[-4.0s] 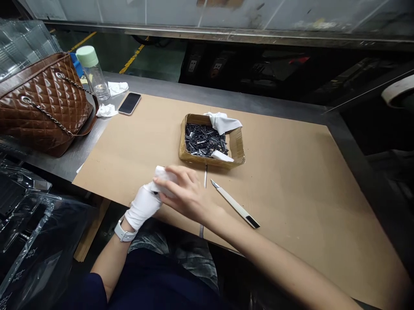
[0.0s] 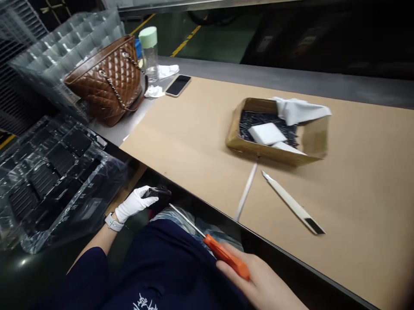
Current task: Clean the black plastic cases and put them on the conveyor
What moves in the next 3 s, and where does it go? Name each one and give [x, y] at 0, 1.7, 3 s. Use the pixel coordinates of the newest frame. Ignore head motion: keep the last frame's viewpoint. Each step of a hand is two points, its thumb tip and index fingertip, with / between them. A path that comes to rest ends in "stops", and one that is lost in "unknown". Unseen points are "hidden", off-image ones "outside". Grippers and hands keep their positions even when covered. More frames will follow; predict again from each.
black ribbed plastic case: [157, 196] [130, 197] hidden
orange air blow gun: [225, 256] [181, 223] hidden
left hand: [158, 198]/[158, 192] [133, 186]/[143, 192] outside
right hand: [216, 258]/[210, 255] [173, 221]/[176, 230] unknown

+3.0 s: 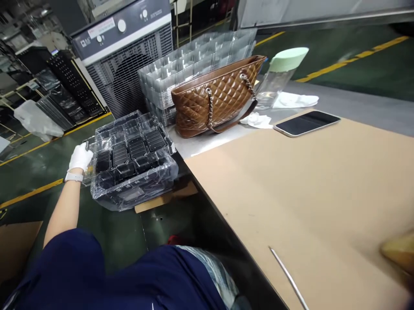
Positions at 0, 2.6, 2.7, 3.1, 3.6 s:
black ribbed plastic case: hidden outside outside outside [336, 286]
left hand: [93, 150]/[92, 148] outside outside outside [337, 286]/[386, 306]

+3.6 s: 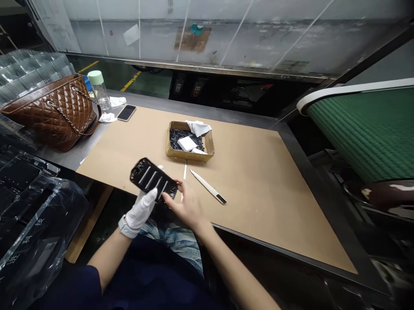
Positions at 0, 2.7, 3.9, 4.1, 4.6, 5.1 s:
black ribbed plastic case: [154, 180] [147, 175] [147, 174] [151, 176] [165, 181] [138, 182]
white wiping cloth: [199, 128] [168, 155] [169, 162] [170, 179] [158, 203] [179, 167]
left hand: [151, 180]/[161, 174] [152, 175]/[154, 172] [156, 172]/[157, 171] [153, 175]/[154, 175] [164, 184]/[164, 181] [127, 166]/[141, 170]
right hand: [165, 191]/[171, 181] [155, 175]/[151, 158] [150, 164]/[143, 161] [163, 172]/[154, 172] [175, 166]/[169, 178] unknown

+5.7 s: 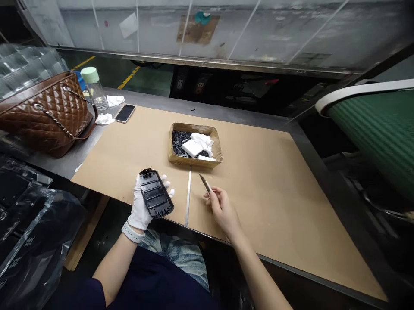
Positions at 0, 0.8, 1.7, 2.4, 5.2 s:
black ribbed plastic case: [156, 193] [164, 214] [163, 212] [163, 212] [142, 183]
white sponge block: [192, 148] [192, 148] [192, 148] [192, 148] [153, 168]
white utility knife: [210, 191] [181, 212] [181, 205] [171, 210] [209, 192]
left hand: [139, 175]/[156, 172] [146, 198]/[156, 175] [148, 197]/[157, 176] [151, 199]/[161, 178] [152, 184]/[153, 178]
right hand: [207, 192]/[204, 187] [172, 210]/[169, 187] [179, 209]/[172, 185] [168, 208]/[160, 184] [147, 176]/[143, 166]

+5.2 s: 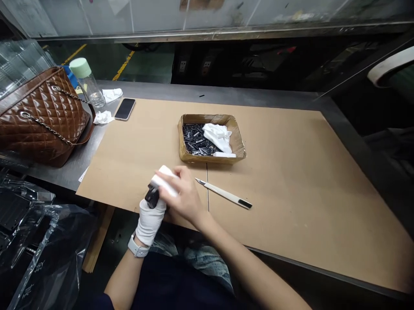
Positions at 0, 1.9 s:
black ribbed plastic case: [153, 195] [187, 193]
white sponge block: [166, 181] [199, 179]
left hand: [165, 196]/[165, 188] [192, 194]/[194, 193]
right hand: [160, 190]/[154, 178] [192, 187]/[183, 174]

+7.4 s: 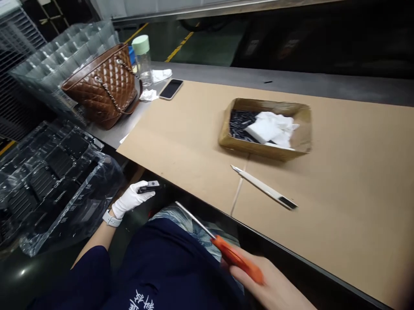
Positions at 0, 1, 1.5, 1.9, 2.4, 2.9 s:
black ribbed plastic case: [150, 188] [133, 204] [143, 190] [182, 174] outside [254, 266]
orange air blow gun: [236, 259] [193, 222] [212, 245] outside outside hidden
left hand: [156, 194]/[157, 186] [131, 184]/[137, 190] [143, 193]/[141, 187] [180, 161]/[188, 162] outside [252, 272]/[243, 257]
right hand: [217, 249]/[212, 250] [185, 222]/[195, 240] [200, 243]/[207, 258] outside/[236, 300] outside [262, 283]/[247, 269]

